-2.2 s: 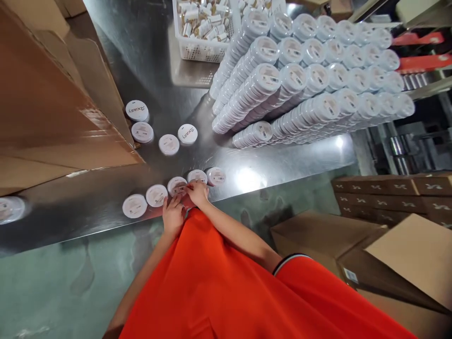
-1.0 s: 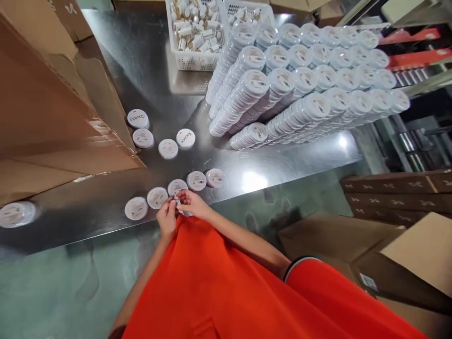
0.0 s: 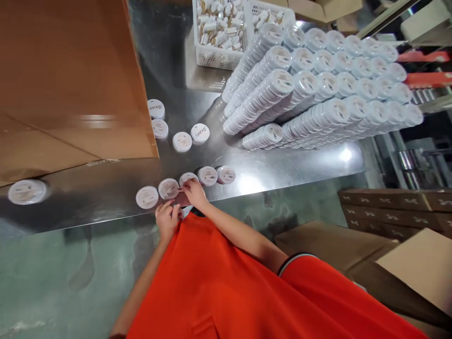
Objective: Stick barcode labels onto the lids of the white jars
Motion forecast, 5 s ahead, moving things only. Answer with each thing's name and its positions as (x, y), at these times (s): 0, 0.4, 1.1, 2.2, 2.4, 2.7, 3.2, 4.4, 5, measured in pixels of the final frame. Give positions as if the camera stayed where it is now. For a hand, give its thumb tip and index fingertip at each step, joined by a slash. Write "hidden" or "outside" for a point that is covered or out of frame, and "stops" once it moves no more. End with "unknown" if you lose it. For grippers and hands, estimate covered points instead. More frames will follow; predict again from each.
strip of barcode labels: (183, 212) (178, 212) hidden (163, 210) (161, 212) (163, 216) (163, 218) (162, 218) (159, 234)
small barcode label: (181, 190) hidden hidden (192, 183) stops
small barcode label: hidden hidden hidden (163, 208) (160, 209) (161, 196) (157, 194) hidden (172, 190)
left hand: (178, 204)/(179, 214) (178, 208)/(181, 211) (178, 207)/(180, 213) (164, 209)/(165, 212) (162, 212)/(165, 217) (155, 212)/(157, 222) (163, 213)/(163, 219) (161, 213)/(162, 221) (151, 234)/(157, 239)
right hand: (183, 186)/(181, 188) (175, 184)/(175, 185) (173, 185)/(177, 178) (165, 210)/(166, 208) (163, 210)/(165, 210) (162, 196)/(162, 199) (156, 193)/(156, 195) (153, 194)/(157, 188) (153, 209)/(140, 197)

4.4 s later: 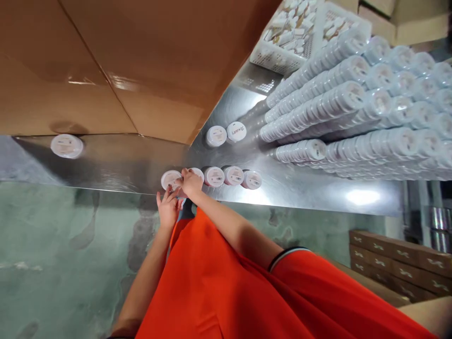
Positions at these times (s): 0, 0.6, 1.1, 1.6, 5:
white round jar: (171, 180) (169, 181) (192, 177) (212, 176) hidden
strip of barcode labels: (181, 204) (176, 218) (179, 209) hidden (341, 152)
left hand: (182, 199)/(181, 207) (170, 216)/(173, 222) (171, 209)/(173, 213) unknown
right hand: (177, 179)/(182, 175) (174, 193)/(164, 179) (197, 187)/(191, 172) (212, 187)/(217, 167) (389, 138)/(376, 137)

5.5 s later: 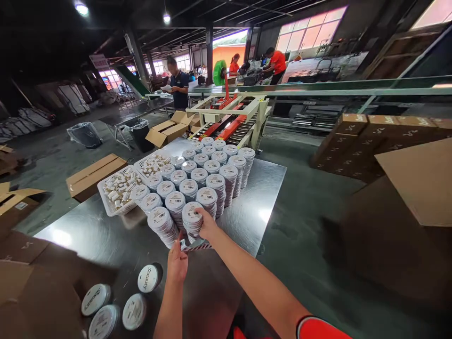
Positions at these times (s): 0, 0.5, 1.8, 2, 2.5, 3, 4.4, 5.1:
white round jar: (149, 279) (149, 279) (154, 305) (156, 321) outside stops
white round jar: (134, 312) (134, 312) (134, 312) (134, 312) (134, 312) (168, 318) outside outside
white round jar: (104, 322) (104, 322) (104, 322) (104, 322) (104, 322) (104, 322) (98, 324) (149, 318)
white round jar: (96, 299) (96, 299) (96, 299) (96, 299) (96, 299) (96, 299) (92, 298) (163, 297)
strip of barcode labels: (189, 245) (182, 306) outside outside outside outside hidden outside
left hand: (178, 239)/(184, 236) outside outside outside outside outside unknown
right hand: (194, 208)/(192, 210) outside (153, 295)/(160, 299) (158, 314)/(163, 306) outside/(137, 330) (169, 333)/(164, 332) (106, 335)/(83, 321) (187, 328)/(162, 318)

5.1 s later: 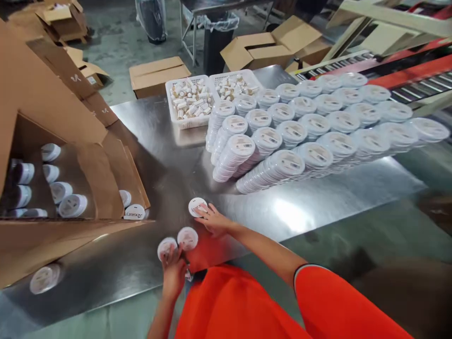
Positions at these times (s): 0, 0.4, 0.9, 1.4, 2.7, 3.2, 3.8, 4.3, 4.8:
white round jar: (188, 213) (214, 227) (215, 231) (227, 238) (224, 229) stops
white round jar: (198, 207) (195, 209) (196, 217) (201, 229) hidden (199, 231) stops
white round jar: (134, 213) (134, 213) (134, 213) (134, 213) (141, 214) (172, 195) (242, 221) (241, 222) (240, 224)
strip of barcode labels: (189, 273) (187, 274) (186, 274) (184, 274) hidden (182, 275) (212, 261) (223, 261) (236, 256)
right hand: (210, 235)/(194, 218) (195, 218)/(190, 207) (199, 219)/(199, 205) (206, 253)/(200, 235) (141, 218)/(131, 222) (183, 192)/(178, 189) (247, 221)/(247, 212) (248, 235)/(239, 219) (242, 233)/(244, 219)

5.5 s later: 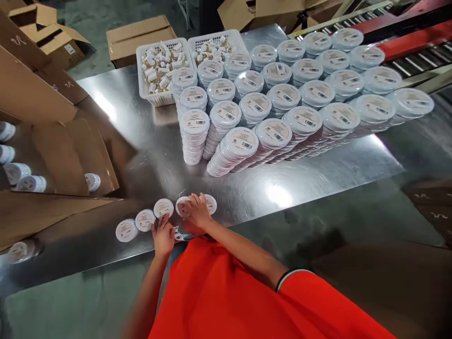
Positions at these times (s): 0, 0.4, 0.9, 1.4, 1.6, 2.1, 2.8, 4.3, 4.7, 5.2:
strip of barcode labels: (180, 234) (179, 235) (192, 228) (203, 225) (204, 224) (206, 226) (209, 232) (193, 226) (190, 226) (190, 231)
small barcode label: hidden hidden hidden (202, 218) (202, 217) (204, 218) (209, 208) (206, 205) stops
small barcode label: hidden hidden hidden hidden hidden hidden hidden (192, 220) (187, 221) (188, 208)
left hand: (172, 229)/(174, 232) (175, 229)/(174, 234) (190, 220)/(188, 226) (203, 219)/(202, 224) (205, 219)/(202, 225) (208, 219)/(203, 228) (206, 226)/(209, 230) (192, 223)/(193, 221) (189, 222)/(187, 230) (188, 226)/(189, 232)
right hand: (183, 217)/(184, 203) (193, 212)/(195, 198) (204, 214)/(203, 202) (205, 219)/(206, 220) (205, 218)/(206, 218) (208, 217)/(207, 220) (212, 206)/(212, 208) (194, 222)/(192, 219) (189, 220)/(190, 223) (191, 206)/(191, 209)

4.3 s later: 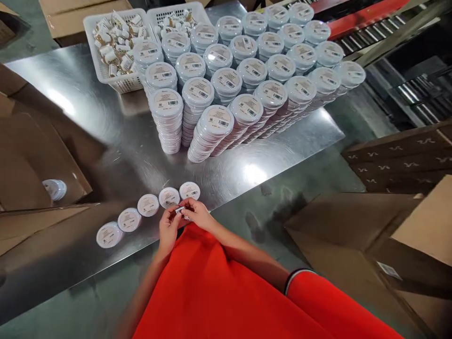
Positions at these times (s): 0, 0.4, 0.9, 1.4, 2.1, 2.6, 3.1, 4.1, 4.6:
strip of barcode labels: (181, 216) (178, 216) (179, 221) (179, 221) (172, 220) (155, 225) (154, 231) (158, 233) (145, 225)
small barcode label: (179, 210) (174, 212) (174, 199) (172, 201) stops
small barcode label: hidden hidden hidden hidden hidden (152, 223) (152, 206) (152, 206) (146, 207)
left hand: (180, 212)/(180, 210) (176, 212)/(176, 220) (176, 216)/(178, 222) (175, 217)/(179, 219) (166, 215)/(170, 218) (154, 225)/(155, 227) (150, 223)/(152, 234) (154, 224)/(158, 228) (138, 222)/(144, 220)
right hand: (182, 211)/(180, 208) (176, 210)/(178, 213) (177, 196)/(177, 200) (175, 197)/(177, 199) (170, 202)/(169, 200) (155, 223)/(155, 220) (157, 206)/(157, 208) (152, 203)/(160, 198) (146, 213)/(146, 208)

